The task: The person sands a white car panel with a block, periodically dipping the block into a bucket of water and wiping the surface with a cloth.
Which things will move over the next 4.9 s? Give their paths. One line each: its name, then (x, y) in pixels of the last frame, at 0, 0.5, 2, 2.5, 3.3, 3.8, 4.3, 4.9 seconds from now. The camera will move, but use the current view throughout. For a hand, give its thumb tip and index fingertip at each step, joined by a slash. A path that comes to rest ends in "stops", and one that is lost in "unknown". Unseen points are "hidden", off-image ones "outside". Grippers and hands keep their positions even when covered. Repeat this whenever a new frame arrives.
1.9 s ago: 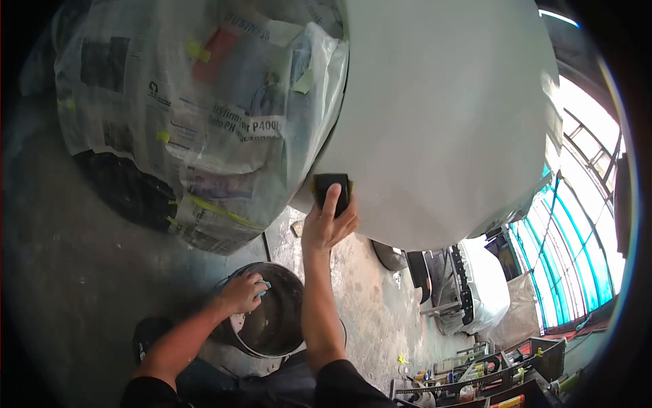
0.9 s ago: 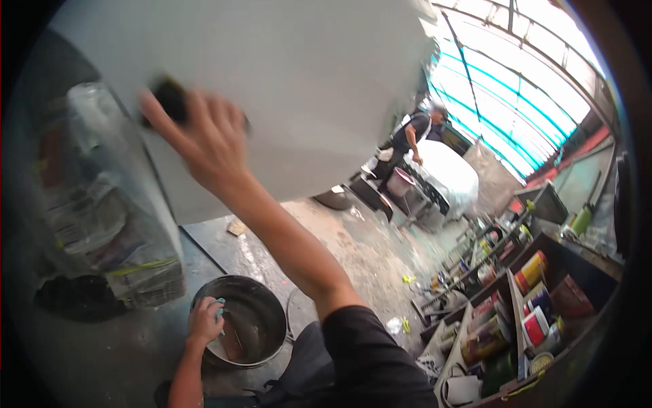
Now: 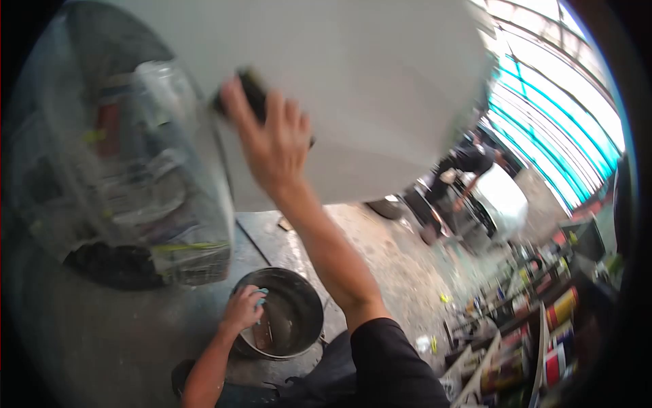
black sanding block with yellow sandpaper: (255, 104) (231, 31) (249, 91) (257, 149) (208, 68) (234, 102) (247, 177) (230, 115)
right hand: (250, 112)/(228, 79) (232, 53)/(213, 3) (258, 103)/(226, 71) (264, 153)/(235, 140) (215, 85)/(185, 50) (244, 111)/(214, 84) (248, 178)/(228, 166) (232, 134)/(211, 110)

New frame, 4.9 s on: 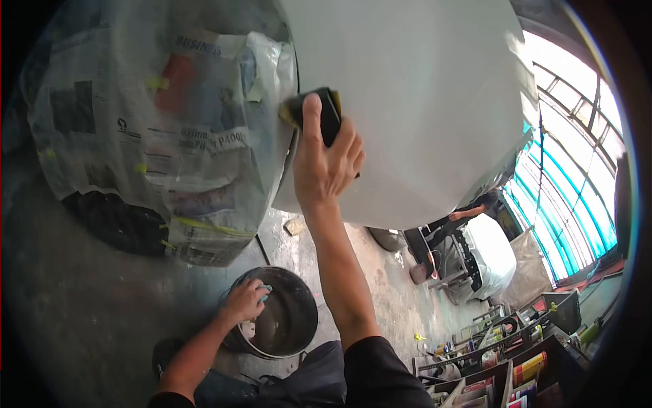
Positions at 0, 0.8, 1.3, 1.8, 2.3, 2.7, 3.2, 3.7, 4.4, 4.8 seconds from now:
black sanding block with yellow sandpaper: (320, 119) (365, 84) (339, 98) (352, 70) (339, 101) (349, 69) (325, 106) (335, 120) (346, 114) (337, 108)
right hand: (312, 136)/(308, 109) (342, 91)/(347, 46) (334, 117)/(312, 82) (353, 90)/(328, 45) (336, 114)/(313, 81) (341, 92)/(344, 50) (318, 119)/(320, 81) (340, 130)/(324, 100) (345, 129)/(339, 94) (337, 121)/(321, 89)

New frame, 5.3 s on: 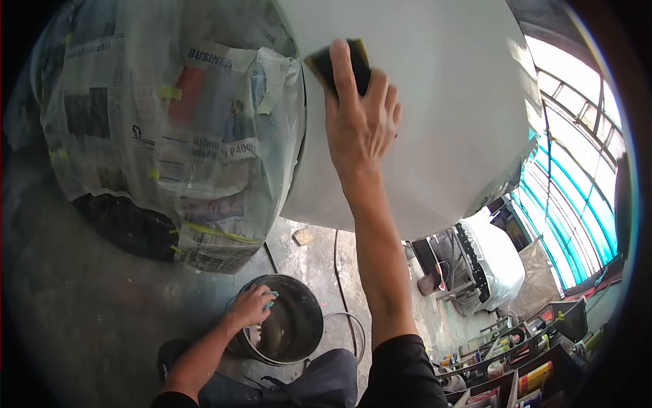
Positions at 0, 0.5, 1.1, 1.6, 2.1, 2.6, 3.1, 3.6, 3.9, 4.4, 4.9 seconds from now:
black sanding block with yellow sandpaper: (344, 74) (335, 78) (346, 131) (308, 294) (302, 306) (278, 310) (240, 313) (286, 284) (339, 143) (323, 167) (326, 175)
small blue cloth: (271, 300) (271, 299) (270, 299) (328, 204) (363, 129) (264, 284) (256, 278) stops
left hand: (268, 309)/(273, 299) (268, 309)/(273, 299) (269, 308)/(274, 298) (335, 206)/(343, 182) (350, 149)/(368, 138) (260, 294)/(267, 286) (257, 292)/(260, 278) stops
right hand: (338, 108)/(329, 70) (330, 105)/(323, 69) (341, 141)/(328, 115) (296, 307)/(299, 284) (291, 314)/(303, 293) (276, 319)/(279, 299) (237, 320)/(233, 306) (288, 296)/(286, 270) (340, 154)/(338, 129) (323, 182)/(311, 167) (329, 173)/(319, 157)

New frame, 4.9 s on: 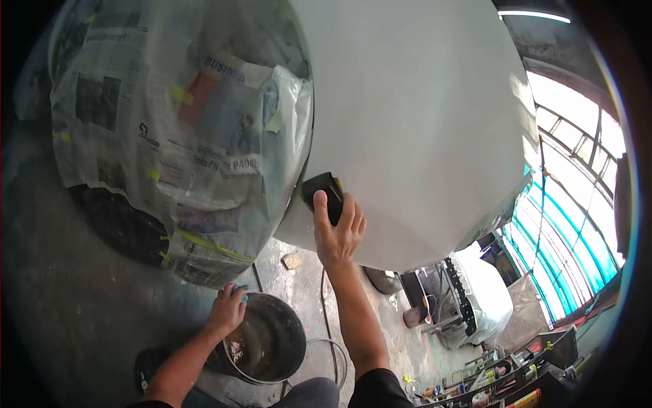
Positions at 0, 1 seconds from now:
black sanding block with yellow sandpaper: (325, 199) (339, 74)
right hand: (327, 197)/(320, 180) (333, 102)/(333, 55)

